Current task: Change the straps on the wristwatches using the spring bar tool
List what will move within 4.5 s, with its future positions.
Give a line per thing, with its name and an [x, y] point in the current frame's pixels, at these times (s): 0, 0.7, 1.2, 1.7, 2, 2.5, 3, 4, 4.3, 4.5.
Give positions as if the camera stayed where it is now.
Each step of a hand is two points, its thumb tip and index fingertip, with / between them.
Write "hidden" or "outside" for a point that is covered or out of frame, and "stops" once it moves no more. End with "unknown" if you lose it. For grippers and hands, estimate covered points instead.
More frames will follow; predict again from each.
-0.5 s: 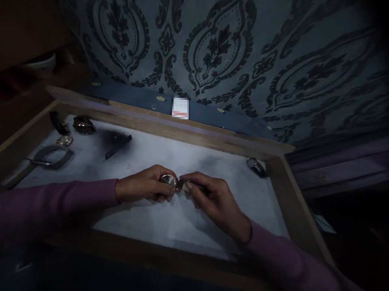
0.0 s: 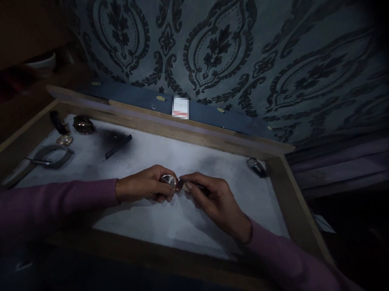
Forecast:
left hand: [176, 195]/[178, 193] [175, 196]/[177, 194] [176, 194]/[176, 193] [175, 194]/[176, 193] [178, 195]/[176, 193] [185, 192]/[177, 191] [183, 187]/[177, 190] stops

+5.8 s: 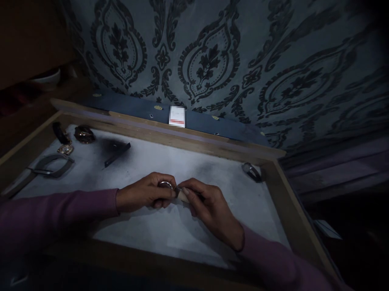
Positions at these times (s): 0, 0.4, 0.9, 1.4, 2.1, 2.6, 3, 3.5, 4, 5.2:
thin metal spring bar tool: [193, 192] [193, 193] [193, 192] [193, 192] [193, 192] [193, 192] [193, 194] [192, 195] [185, 195] hidden
right hand: [183, 188]/[174, 194] [183, 188]/[174, 193] [184, 189]/[174, 194] [185, 189]/[176, 194] [184, 188]/[175, 193] [184, 189]/[174, 193] [185, 190]/[173, 193] [186, 190]/[173, 194] [186, 193]/[172, 196] [185, 198]/[172, 199]

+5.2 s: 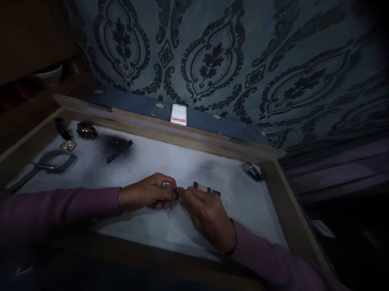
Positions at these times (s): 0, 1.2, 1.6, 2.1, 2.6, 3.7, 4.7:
right hand: [186, 194]/[174, 196] [186, 190]/[180, 196] [185, 188]/[181, 195] [185, 189]/[180, 195] [185, 189]/[180, 196] [183, 187]/[179, 195] [186, 192]/[177, 196]

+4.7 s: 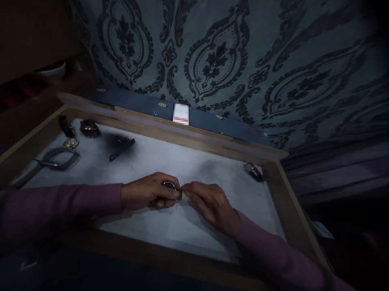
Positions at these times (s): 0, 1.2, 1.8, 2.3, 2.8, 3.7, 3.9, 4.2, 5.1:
thin metal spring bar tool: [192, 193] [193, 190] [194, 190] [194, 192] [194, 192] [193, 191] [193, 191] [192, 189] [193, 185]
left hand: [183, 195]/[177, 196] [183, 192]/[178, 192] [183, 194]/[177, 193] [185, 193]/[178, 195] [184, 193]/[177, 193] [184, 190]/[177, 189] [182, 190]/[177, 189] [179, 195]/[177, 190] [180, 192]/[173, 188]
right hand: [189, 191]/[179, 195] [189, 188]/[181, 194] [187, 188]/[181, 194] [187, 189]/[180, 194] [188, 189]/[180, 194] [190, 190]/[181, 193] [188, 189]/[180, 193] [189, 187]/[180, 193] [189, 184]/[182, 187]

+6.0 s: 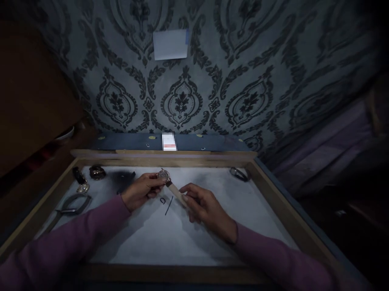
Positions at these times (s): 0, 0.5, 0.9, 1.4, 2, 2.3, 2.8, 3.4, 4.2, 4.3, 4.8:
round metal wristwatch with long strap: [164, 177] [162, 175] [180, 212] [183, 196] [180, 194] [177, 191] [175, 190] [152, 202] stops
short watch strap with buckle: hidden hidden hidden hidden hidden [203, 203] [203, 203] [209, 203] [205, 206] [206, 206] [211, 210]
thin metal spring bar tool: [189, 194] [189, 194] [187, 198] [189, 193] [190, 188] [194, 182] [217, 188] [213, 194] [210, 198] [209, 198] [213, 198]
left hand: [171, 180]/[167, 181] [171, 178]/[165, 179] [183, 215]/[178, 212] [181, 203]/[176, 207] [170, 192]/[164, 200] [168, 188]/[163, 196] [162, 185]/[162, 185] [195, 200]/[197, 200] [193, 202]/[196, 201] [194, 202]/[197, 200] [203, 203]/[198, 202]

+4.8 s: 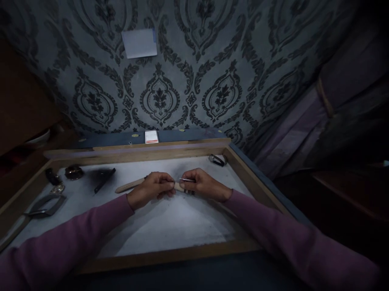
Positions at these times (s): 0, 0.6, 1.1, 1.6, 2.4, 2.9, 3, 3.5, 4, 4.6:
round metal wristwatch with long strap: [145, 179] [145, 179] [145, 179] [145, 179] [145, 179] [145, 179] [145, 179] [145, 179] [145, 179] [153, 174]
short watch strap with buckle: [181, 188] [176, 179] [173, 184] [167, 184] [166, 185] [165, 186] [165, 186] [166, 188] [167, 183] [167, 175]
thin metal spring bar tool: [187, 180] [190, 170] [174, 173] [168, 180] [168, 181] [174, 184] [175, 185] hidden hidden hidden
left hand: [177, 185]/[174, 187] [170, 176]/[166, 178] [168, 186]/[163, 183] [167, 183]/[162, 185] [166, 184]/[161, 184] [166, 186]/[161, 185] [165, 187]/[161, 185] [166, 188]/[161, 186] [158, 173]/[156, 177] [154, 180]/[151, 178]
right hand: [178, 187]/[183, 189] [185, 172]/[181, 172] [169, 174]/[172, 176] [167, 180]/[168, 187] [167, 182]/[166, 190] [165, 182]/[167, 196] [165, 183]/[167, 197] [166, 185]/[170, 199] [166, 180]/[173, 191] [166, 173]/[173, 182]

